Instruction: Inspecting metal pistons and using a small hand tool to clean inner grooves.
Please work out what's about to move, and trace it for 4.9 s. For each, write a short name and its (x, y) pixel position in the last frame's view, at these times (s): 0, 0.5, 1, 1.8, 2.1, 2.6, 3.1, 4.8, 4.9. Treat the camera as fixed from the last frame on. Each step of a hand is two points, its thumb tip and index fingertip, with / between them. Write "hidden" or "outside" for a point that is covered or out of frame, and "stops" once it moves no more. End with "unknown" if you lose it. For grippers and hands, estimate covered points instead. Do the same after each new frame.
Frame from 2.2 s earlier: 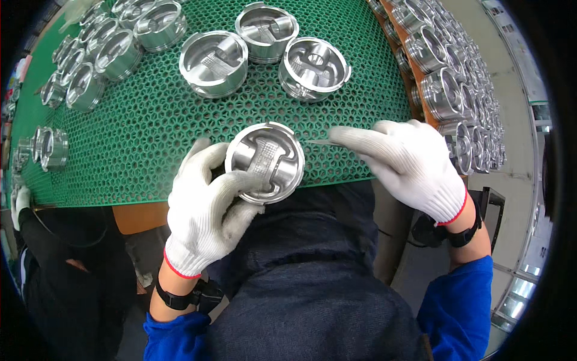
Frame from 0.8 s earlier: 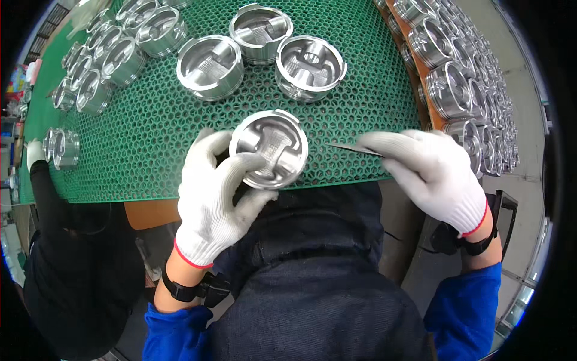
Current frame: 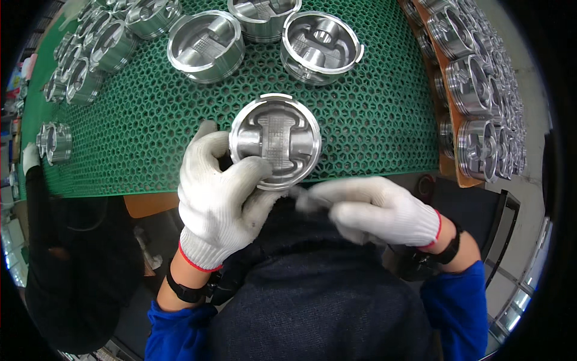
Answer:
thin metal scraper tool: (311, 199) (402, 121) (395, 123) (336, 120) (308, 120) (304, 187) (384, 145) (370, 125) (368, 118)
silver metal piston: (275, 142) (119, 145) (71, 119) (65, 115) stops
silver metal piston: (206, 46) (206, 46) (206, 46) (248, 150) (247, 152) (249, 150) (256, 127) (52, 165) (49, 160)
left hand: (274, 187)/(265, 168) (141, 176)/(121, 170) (80, 135)/(65, 133) (236, 191)/(242, 164) (255, 198)/(248, 172) (251, 193)/(244, 177) (245, 168)/(237, 132) (72, 166)/(59, 170) (67, 162)/(55, 167)
right hand: (335, 217)/(303, 196) (405, 141)/(381, 122) (396, 141)/(372, 121) (393, 166)/(369, 143) (361, 138)/(329, 116) (336, 203)/(310, 182) (405, 173)/(370, 140) (380, 146)/(352, 134) (380, 145)/(351, 132)

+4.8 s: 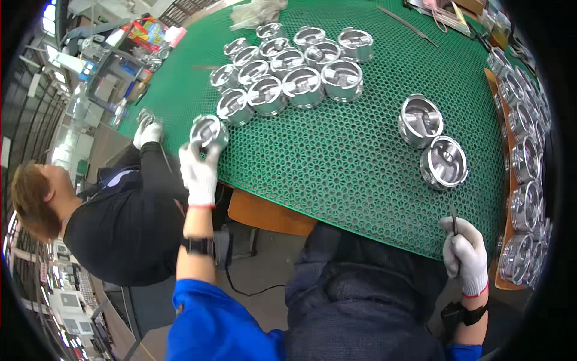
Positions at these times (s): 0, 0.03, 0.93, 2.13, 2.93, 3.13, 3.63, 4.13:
thin metal scraper tool: (453, 222) (454, 217) (457, 227) (370, 287) (409, 243) (422, 229) (444, 223) (459, 221)
silver metal piston: (209, 134) (205, 129) (263, 115) hidden hidden hidden hidden hidden
silver metal piston: (444, 162) (444, 162) (405, 196) (392, 213) (392, 205) (394, 205) (362, 191) (217, 135)
left hand: (218, 146)/(203, 140) (213, 140)/(198, 135) (384, 225)/(396, 208) (378, 247)/(378, 227) (377, 237)/(378, 218) (379, 238)/(379, 220) (350, 222)/(351, 209) (297, 172)/(290, 129)
right hand: (455, 239)/(440, 225) (455, 238)/(440, 224) (455, 245)/(440, 226) (395, 299)/(371, 286) (438, 260)/(425, 243) (442, 248)/(432, 228) (445, 236)/(430, 223) (459, 233)/(443, 220)

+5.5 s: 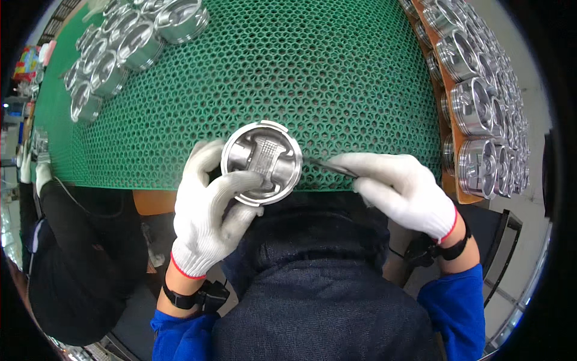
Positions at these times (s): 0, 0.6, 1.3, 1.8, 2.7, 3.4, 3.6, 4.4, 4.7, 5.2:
thin metal scraper tool: (332, 167) (316, 188) (352, 158) (330, 158) (316, 210) (338, 220) (331, 225) (350, 218) (377, 178) (331, 192)
silver metal piston: (261, 163) (266, 164) (264, 148) (265, 152) (86, 126) hidden hidden (97, 130) stops
silver metal piston: hidden hidden hidden hidden hidden (460, 168) (454, 174) (303, 106) (277, 159) (277, 163)
silver metal piston: hidden hidden hidden hidden hidden (465, 93) (459, 97) (255, 58) stops
silver metal piston: hidden hidden hidden hidden hidden (485, 166) (479, 170) (353, 80) stops
silver metal piston: hidden hidden hidden hidden hidden (487, 114) (483, 116) (312, 34) stops
left hand: (260, 207)/(254, 180) (273, 205)/(261, 186) (265, 193)/(259, 163) (273, 193)/(259, 172) (101, 139)/(76, 124) (462, 138)/(482, 145) (457, 146)/(474, 149) (290, 131)/(306, 88) (252, 199)/(258, 178) (280, 206)/(267, 183)
right hand: (352, 179)/(326, 147) (353, 206)/(332, 185) (387, 172)/(368, 150) (365, 174)/(352, 154) (334, 226)/(312, 204) (358, 232)/(339, 217) (352, 236)/(335, 221) (369, 234)/(355, 212) (399, 200)/(381, 171) (368, 200)/(347, 179)

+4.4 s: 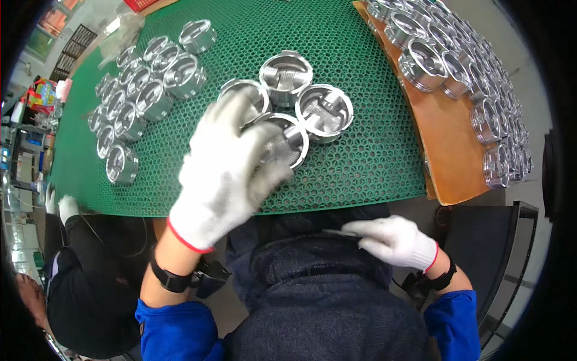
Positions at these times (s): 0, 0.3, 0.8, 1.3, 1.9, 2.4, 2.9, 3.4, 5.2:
thin metal scraper tool: (343, 233) (351, 192) (316, 210) (279, 270) (314, 162) (315, 181) (334, 174) (350, 168) hidden
silver metal piston: (279, 143) (265, 188) (266, 190) (265, 186) (259, 181) (263, 183) (252, 183) (113, 131) (123, 125)
silver metal piston: (244, 103) (244, 103) (244, 103) (244, 103) (244, 103) (244, 103) (244, 103) (244, 103) (257, 190)
left hand: (274, 163)/(278, 128) (252, 221)/(255, 203) (277, 225)/(262, 207) (277, 225)/(264, 205) (266, 216)/(259, 197) (275, 218)/(262, 201) (261, 215)/(249, 198) (123, 141)/(111, 138) (257, 223)/(239, 194)
right hand: (362, 245)/(346, 227) (376, 209)/(353, 186) (349, 213)/(327, 197) (316, 266)/(287, 256) (353, 171)/(331, 156) (346, 197)/(327, 181) (329, 226)/(304, 214) (359, 184)/(338, 176) (339, 216)/(315, 198)

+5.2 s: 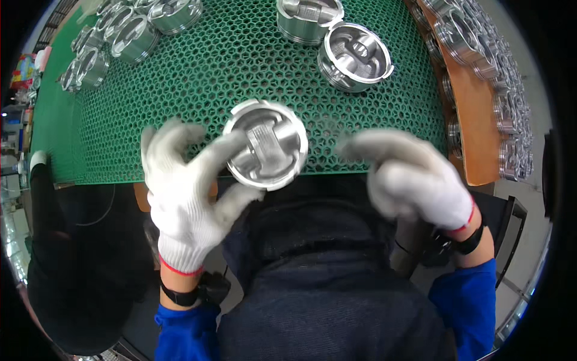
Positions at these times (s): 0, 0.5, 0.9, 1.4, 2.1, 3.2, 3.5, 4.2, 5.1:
thin metal scraper tool: hidden (335, 116) (327, 176) (382, 135) (401, 111) (338, 161) (303, 226) (347, 132) (388, 121)
silver metal piston: (265, 145) (274, 138) (279, 137) (211, 117) (88, 74) stops
silver metal piston: (354, 57) (354, 57) (354, 57) (354, 57) (354, 57) (277, 140) (275, 140) (279, 136) (165, 102)
left hand: (261, 188)/(240, 149) (275, 184)/(266, 158) (281, 182)/(270, 161) (217, 161)/(207, 143) (274, 55)/(302, 31) (282, 186)/(270, 164) (279, 190)/(270, 163) (280, 182)/(270, 150) (177, 136)/(161, 122)
right hand: (380, 188)/(340, 161) (387, 131)/(359, 110) (371, 188)/(348, 163) (393, 158)/(367, 137) (407, 137)/(374, 123) (372, 179)/(354, 153) (349, 220)/(313, 204) (388, 150)/(366, 128) (400, 148)/(372, 134)

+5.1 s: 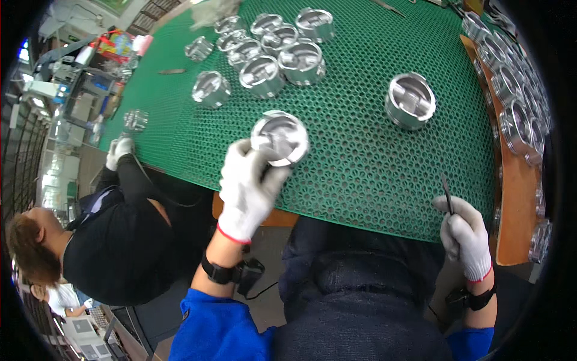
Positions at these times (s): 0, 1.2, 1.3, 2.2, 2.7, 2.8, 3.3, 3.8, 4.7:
thin metal scraper tool: (447, 195) (405, 186) (403, 187) (442, 191) (413, 184) (407, 208) (389, 234) (450, 180) (468, 182)
silver metal piston: (279, 139) (225, 104) stops
silver metal piston: (410, 100) (361, 200) (360, 201) (367, 186) (367, 188) (367, 190) (368, 190) (369, 188) (198, 147)
left hand: (284, 170)/(274, 155) (352, 233)/(352, 215) (351, 234)/(351, 215) (350, 219)/(348, 177) (360, 223)/(361, 199) (361, 224)/(360, 202) (362, 227)/(361, 209) (345, 248)/(341, 187) (208, 163)/(199, 156)
right hand: (451, 219)/(434, 204) (433, 207)/(422, 188) (433, 203)/(422, 186) (449, 227)/(429, 219) (445, 206)/(432, 187) (433, 229)/(425, 213) (405, 257)/(390, 237) (452, 205)/(436, 189) (467, 196)/(456, 178)

